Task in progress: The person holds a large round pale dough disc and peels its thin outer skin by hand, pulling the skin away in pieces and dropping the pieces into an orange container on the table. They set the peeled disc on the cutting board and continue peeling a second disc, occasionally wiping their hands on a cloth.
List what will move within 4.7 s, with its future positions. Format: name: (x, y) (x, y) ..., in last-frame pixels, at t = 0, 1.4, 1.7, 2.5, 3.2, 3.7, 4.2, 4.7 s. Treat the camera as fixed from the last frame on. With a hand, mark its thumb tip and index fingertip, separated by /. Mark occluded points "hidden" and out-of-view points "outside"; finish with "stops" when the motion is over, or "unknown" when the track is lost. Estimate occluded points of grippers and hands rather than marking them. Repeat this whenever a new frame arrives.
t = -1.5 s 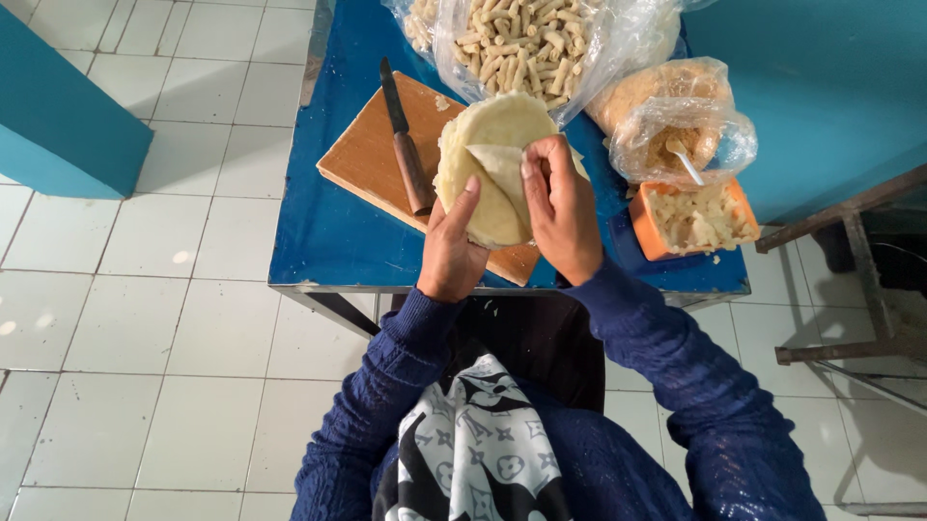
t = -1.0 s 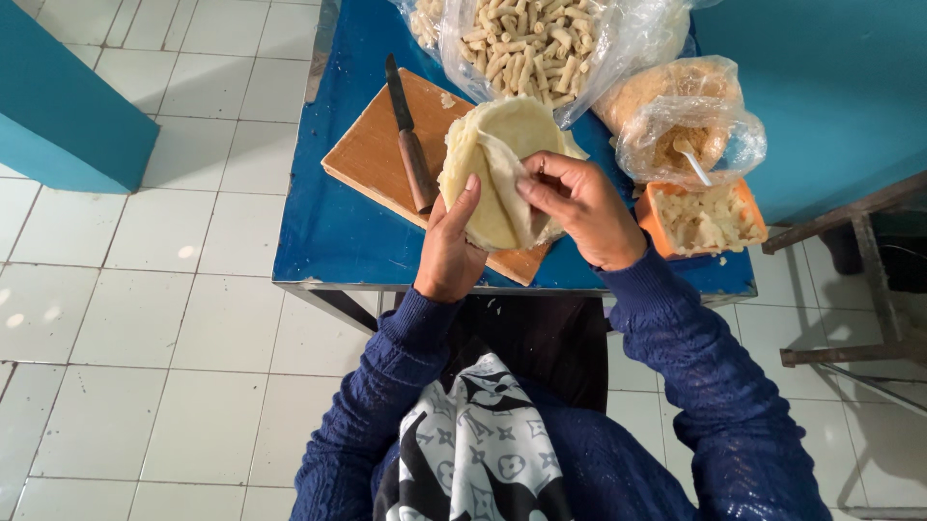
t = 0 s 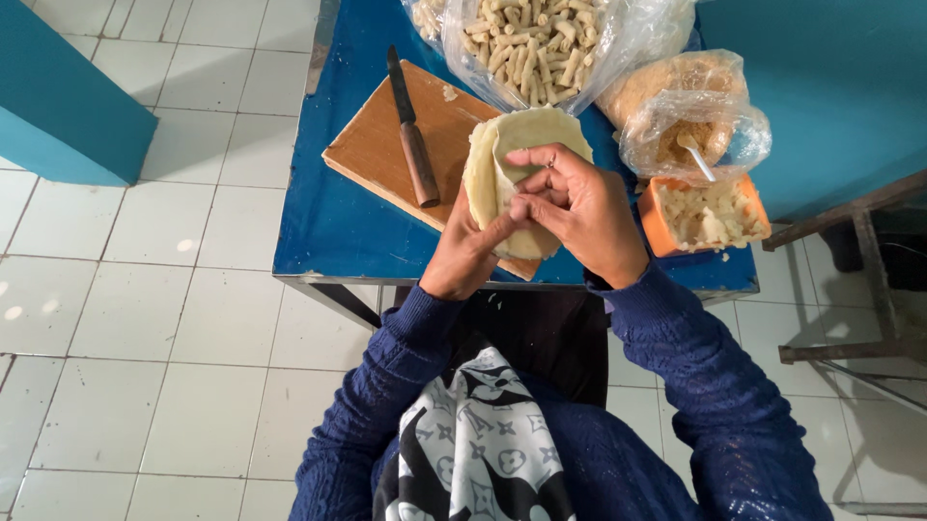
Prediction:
stack of round pale dough wrappers: (519, 177) (497, 193) (503, 179) (521, 176) (521, 177) (523, 166) (511, 161) (495, 157)
left hand: (516, 212)/(501, 153) (482, 187)/(471, 195) (476, 187)/(475, 171) (509, 183)/(502, 171) (495, 171)/(493, 174) (513, 169)/(480, 167) (487, 178)/(498, 152) (453, 157)/(454, 133)
right hand: (518, 200)/(512, 163) (538, 190)/(533, 160) (527, 175)/(518, 161) (528, 193)/(527, 180) (545, 189)/(539, 187) (545, 174)/(546, 172) (523, 165)/(539, 146) (549, 146)/(538, 136)

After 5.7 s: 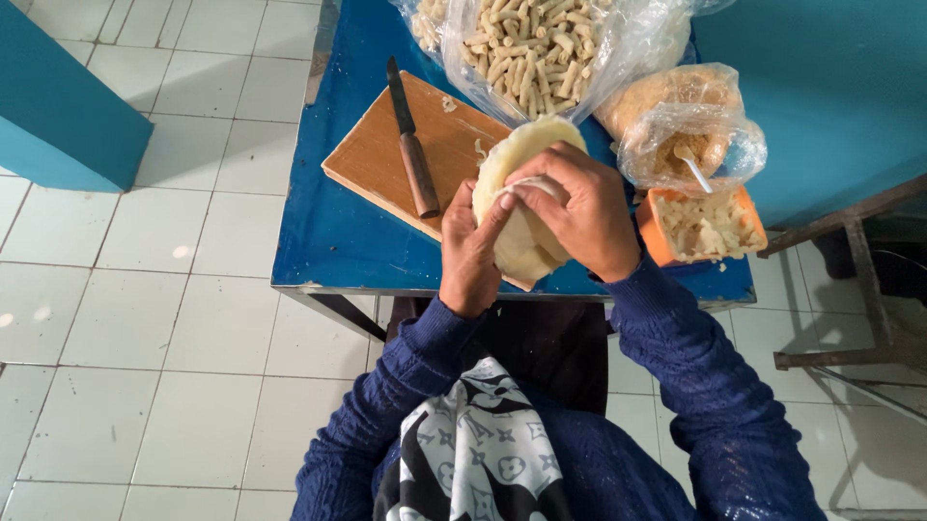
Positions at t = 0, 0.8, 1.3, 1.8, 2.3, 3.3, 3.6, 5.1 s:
stack of round pale dough wrappers: (524, 200) (485, 202) (419, 196) (368, 180) (457, 182) (488, 191) (481, 206) (456, 182)
thin pale dough wrapper: hidden (545, 182) (651, 175) (540, 190) (552, 178) hidden hidden hidden
thin pale dough wrapper: hidden hidden hidden hidden hidden (535, 177) (540, 202) (547, 186)
left hand: (505, 195)/(504, 188) (437, 179)/(446, 170) (353, 189)/(376, 171) (306, 207)/(326, 173) (399, 197)/(425, 169) (468, 189)/(478, 155) (433, 174)/(457, 161) (394, 187)/(420, 157)
right hand: (512, 188)/(518, 179) (588, 173)/(557, 163) (700, 160)/(683, 147) (548, 227)/(532, 207) (523, 237)/(527, 195) (531, 172)/(524, 162) (558, 184)/(534, 173) (507, 248)/(503, 212)

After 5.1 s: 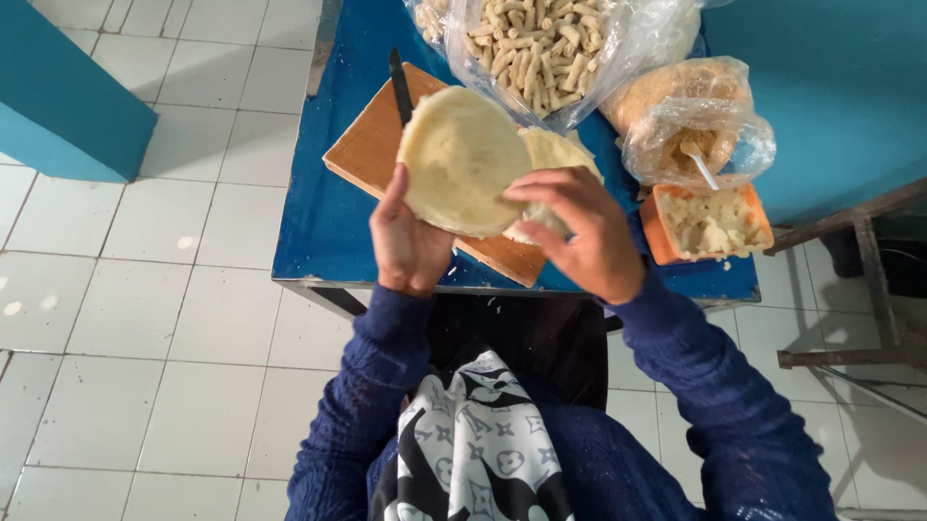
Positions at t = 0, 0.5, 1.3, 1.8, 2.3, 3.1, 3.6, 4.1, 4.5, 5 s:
stack of round pale dough wrappers: (463, 162) (500, 157) (502, 156) (501, 150) (515, 145) (497, 155) (492, 153) (468, 147) (472, 149) (444, 133)
thin torn dough wrapper: hidden hidden hidden (536, 184) (543, 172) (556, 149) (557, 124) (531, 156) (547, 139) (541, 153)
left hand: (397, 166)/(425, 134) (471, 185)/(480, 139) (491, 200)/(487, 138) (476, 192)/(478, 131) (494, 193)/(506, 155) (457, 166)/(462, 128) (504, 206)/(473, 138) (427, 167)/(401, 126) (444, 177)/(420, 143) (387, 154)/(369, 116)
right hand: (519, 233)/(515, 194) (504, 222)/(508, 211) (510, 212)/(516, 196) (561, 161)/(558, 167) (499, 178)/(521, 147) (570, 157)/(556, 130) (525, 142)/(541, 135) (553, 171)/(542, 147) (520, 144)/(516, 130) (558, 155)/(538, 130)

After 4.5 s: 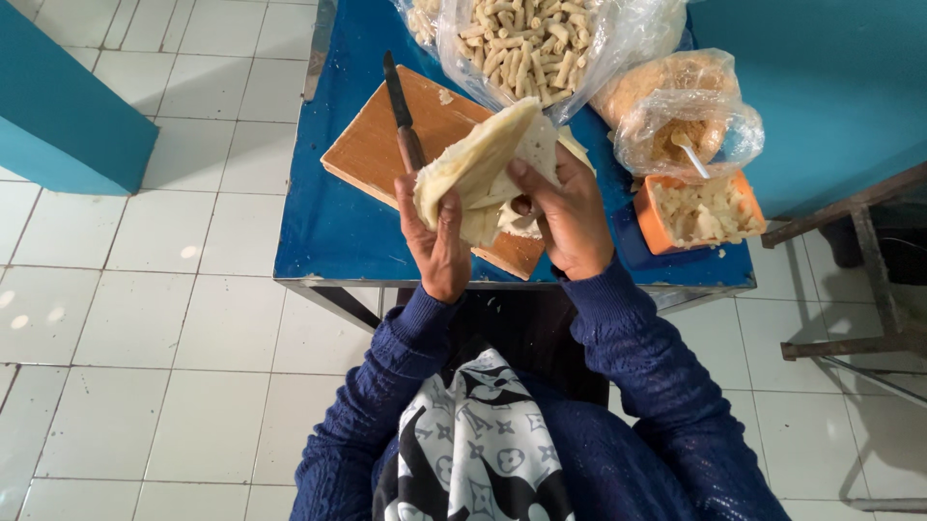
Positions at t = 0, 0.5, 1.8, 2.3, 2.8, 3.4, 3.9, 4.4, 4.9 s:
stack of round pale dough wrappers: (475, 168) (450, 153) (441, 178) (475, 175) (483, 175) (480, 186) (465, 197) (443, 218) (376, 212)
thin torn dough wrapper: (532, 171) (530, 180) (519, 201) (519, 201) (519, 201) hidden hidden hidden hidden
thin pale dough wrapper: hidden hidden hidden hidden hidden (517, 183) (503, 192) (539, 209) (554, 133)
left hand: (449, 194)/(428, 162) (398, 174)/(382, 139) (374, 194)/(413, 160) (418, 190)/(460, 161) (442, 195)/(474, 164) (460, 201)/(461, 161) (434, 195)/(444, 161) (393, 209)/(417, 179) (308, 223)/(336, 189)
right hand: (519, 164)/(516, 151) (554, 174)/(536, 151) (522, 216)/(512, 184) (472, 232)/(477, 216) (483, 226)/(489, 216) (550, 160)/(539, 171) (527, 188)/(518, 180) (591, 207)/(573, 192) (568, 182)/(555, 159)

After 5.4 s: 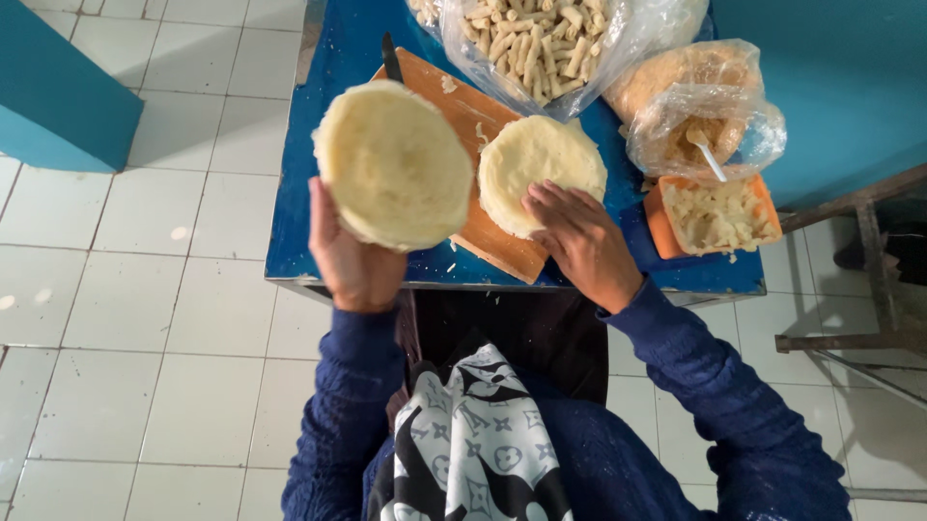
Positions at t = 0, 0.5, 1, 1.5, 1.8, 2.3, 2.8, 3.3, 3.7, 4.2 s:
stack of round pale dough wrappers: (392, 165) (475, 131) (500, 145) (505, 150) (499, 160) (508, 138) (510, 154) (519, 133) (498, 137) (470, 131)
thin pale dough wrapper: (542, 171) (581, 139) (581, 139) (581, 139) hidden hidden hidden hidden hidden hidden
thin pale dough wrapper: hidden hidden hidden hidden hidden hidden (527, 154) (549, 133) (556, 139) (549, 159)
left hand: (313, 186)/(358, 144) (441, 171)/(468, 121) (479, 181)/(479, 141) (485, 180)/(482, 119) (478, 176)/(479, 119) (503, 175)/(494, 150) (499, 156)/(491, 140) (504, 166)/(496, 149) (454, 149)/(448, 129) (407, 137)/(407, 108)
right hand: (535, 231)/(526, 196) (466, 172)/(484, 157) (503, 172)/(501, 173) (508, 174)/(510, 178) (540, 162)/(528, 168) (503, 163)/(528, 149) (536, 165)/(549, 158) (526, 152)/(550, 121) (583, 132)/(571, 106) (598, 169)/(576, 147)

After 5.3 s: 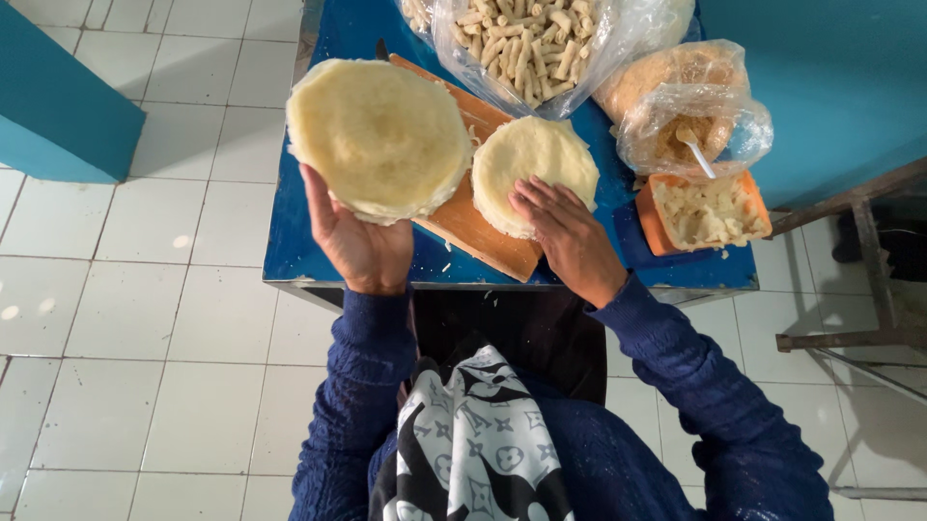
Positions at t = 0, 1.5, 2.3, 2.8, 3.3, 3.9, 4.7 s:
stack of round pale dough wrappers: (380, 139) (520, 157) (532, 150) (523, 145) (527, 154) (513, 138) (484, 141)
thin pale dough wrapper: hidden hidden hidden hidden (533, 167) (537, 157) (537, 148)
left hand: (305, 171)/(335, 122) (490, 191)/(509, 157) (506, 200)/(513, 162) (504, 202)/(510, 160) (493, 183)/(489, 143) (500, 159)/(494, 138) (429, 153)/(414, 114)
right hand: (537, 224)/(513, 191) (522, 188)/(517, 193) (523, 201)/(524, 194) (514, 194)/(526, 180) (544, 162)/(553, 161) (564, 149)/(550, 148) (580, 153)/(545, 134)

